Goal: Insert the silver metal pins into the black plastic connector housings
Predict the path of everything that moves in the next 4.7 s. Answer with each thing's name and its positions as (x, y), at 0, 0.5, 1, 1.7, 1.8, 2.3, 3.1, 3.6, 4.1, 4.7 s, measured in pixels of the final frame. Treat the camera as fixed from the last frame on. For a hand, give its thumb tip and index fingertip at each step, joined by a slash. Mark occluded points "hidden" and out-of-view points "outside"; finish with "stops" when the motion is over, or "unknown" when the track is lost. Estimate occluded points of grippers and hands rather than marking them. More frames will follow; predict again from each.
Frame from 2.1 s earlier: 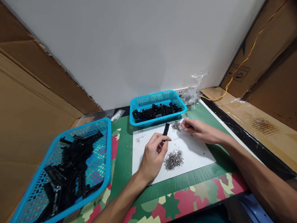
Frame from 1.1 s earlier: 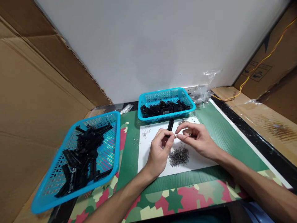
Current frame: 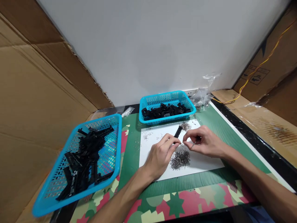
black plastic connector housing: (178, 133) (179, 141) (180, 142) (181, 143) (181, 143) (181, 142) (181, 143) (181, 142) (179, 141) hidden
left hand: (177, 144)/(181, 145) (178, 144)/(183, 141) (181, 147)/(185, 142) (182, 149)/(186, 143) (182, 148)/(185, 143) (181, 148)/(184, 143) (180, 148)/(185, 144) (180, 148)/(185, 143) (177, 146)/(182, 147) (174, 97)/(173, 103)
right hand: (185, 143)/(186, 146) (187, 138)/(187, 141) (187, 139)/(188, 143) (188, 140)/(187, 143) (188, 140)/(187, 142) (188, 140)/(186, 143) (188, 128)/(189, 130) (183, 132)/(187, 134) (179, 133)/(184, 137) (189, 119)/(192, 125)

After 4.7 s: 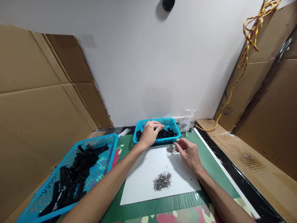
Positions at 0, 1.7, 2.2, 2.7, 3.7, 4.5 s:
black plastic connector housing: hidden hidden hidden hidden (83, 162) (159, 156)
right hand: (174, 143)/(177, 148) (180, 150)/(179, 149) (176, 155)/(173, 155) (169, 171)/(172, 174) (172, 159)/(172, 162) (170, 163)/(173, 167)

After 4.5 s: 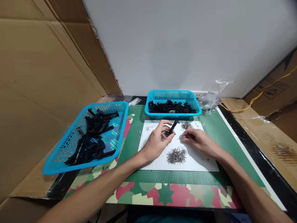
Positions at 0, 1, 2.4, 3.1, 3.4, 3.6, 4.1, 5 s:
black plastic connector housing: (172, 129) (171, 136) (173, 128) (177, 130) stops
left hand: (176, 134)/(173, 126) (175, 138)/(176, 138) (175, 130)/(171, 127) (178, 136)/(179, 132) (178, 134)/(176, 137) (178, 135)/(176, 138) (177, 137)/(174, 127) (179, 142)/(176, 126)
right hand: (183, 138)/(185, 142) (177, 135)/(178, 138) (185, 130)/(186, 132) (181, 132)/(181, 135) (179, 135)/(179, 137) (179, 135)/(178, 137) (183, 136)/(181, 137) (183, 140)/(181, 145)

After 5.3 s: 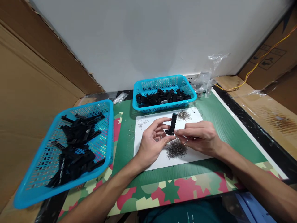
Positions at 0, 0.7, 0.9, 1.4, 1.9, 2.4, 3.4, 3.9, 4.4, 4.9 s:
black plastic connector housing: (173, 125) (173, 125) (174, 126) (175, 125) (173, 130) (173, 131) (172, 133) (171, 124) (164, 121) (162, 119)
thin silver metal pin tool: (185, 139) (184, 139) (184, 139) hidden hidden hidden hidden (193, 104) (178, 127) (182, 133)
left hand: (176, 137)/(170, 120) (177, 138)/(170, 119) (177, 138)/(171, 120) (173, 131)/(172, 124) (175, 134)/(169, 124) (171, 135)/(170, 131) (172, 136)/(172, 133) (168, 130)/(165, 128) (159, 123)/(155, 121) (160, 124)/(160, 118)
right hand: (179, 134)/(178, 139) (178, 137)/(176, 139) (178, 138)/(175, 140) (177, 134)/(173, 131) (178, 129)/(177, 133) (181, 129)/(171, 129) (169, 127)/(174, 128) (184, 113)/(183, 113) (180, 128)/(176, 129) (181, 137)/(182, 136)

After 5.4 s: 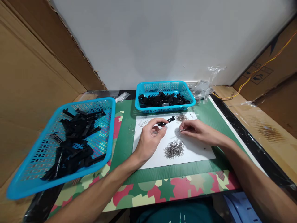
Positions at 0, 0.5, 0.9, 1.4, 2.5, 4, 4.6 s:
black plastic connector housing: (167, 121) (173, 126) (172, 126) (158, 117) (163, 117) (171, 123) (170, 125)
thin silver metal pin tool: (183, 130) (185, 124) (186, 122) (178, 136) (191, 120) (176, 129) (178, 136)
left hand: (168, 128)/(168, 124) (175, 133)/(174, 133) (175, 132)/(173, 133) (162, 121)/(161, 120) (164, 124)/(165, 124) (174, 131)/(171, 131) (172, 132)/(172, 135)
right hand: (181, 132)/(183, 135) (179, 130)/(181, 132) (177, 129)/(178, 132) (178, 137)/(180, 141) (189, 121)/(190, 124) (172, 131)/(172, 132) (175, 134)/(174, 136)

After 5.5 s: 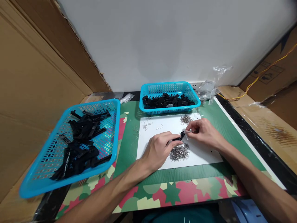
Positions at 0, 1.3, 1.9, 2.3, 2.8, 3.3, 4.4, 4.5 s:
thin silver metal pin tool: (187, 132) (192, 119) (187, 131) (188, 131) (188, 132) (189, 131) (189, 126) (189, 126)
right hand: (188, 133)/(187, 136) (194, 117)/(192, 123) (186, 132)/(186, 136) (187, 133)/(188, 137) (188, 134)/(188, 138) (188, 130)/(186, 135) (186, 125)/(190, 131) (186, 126)/(190, 131)

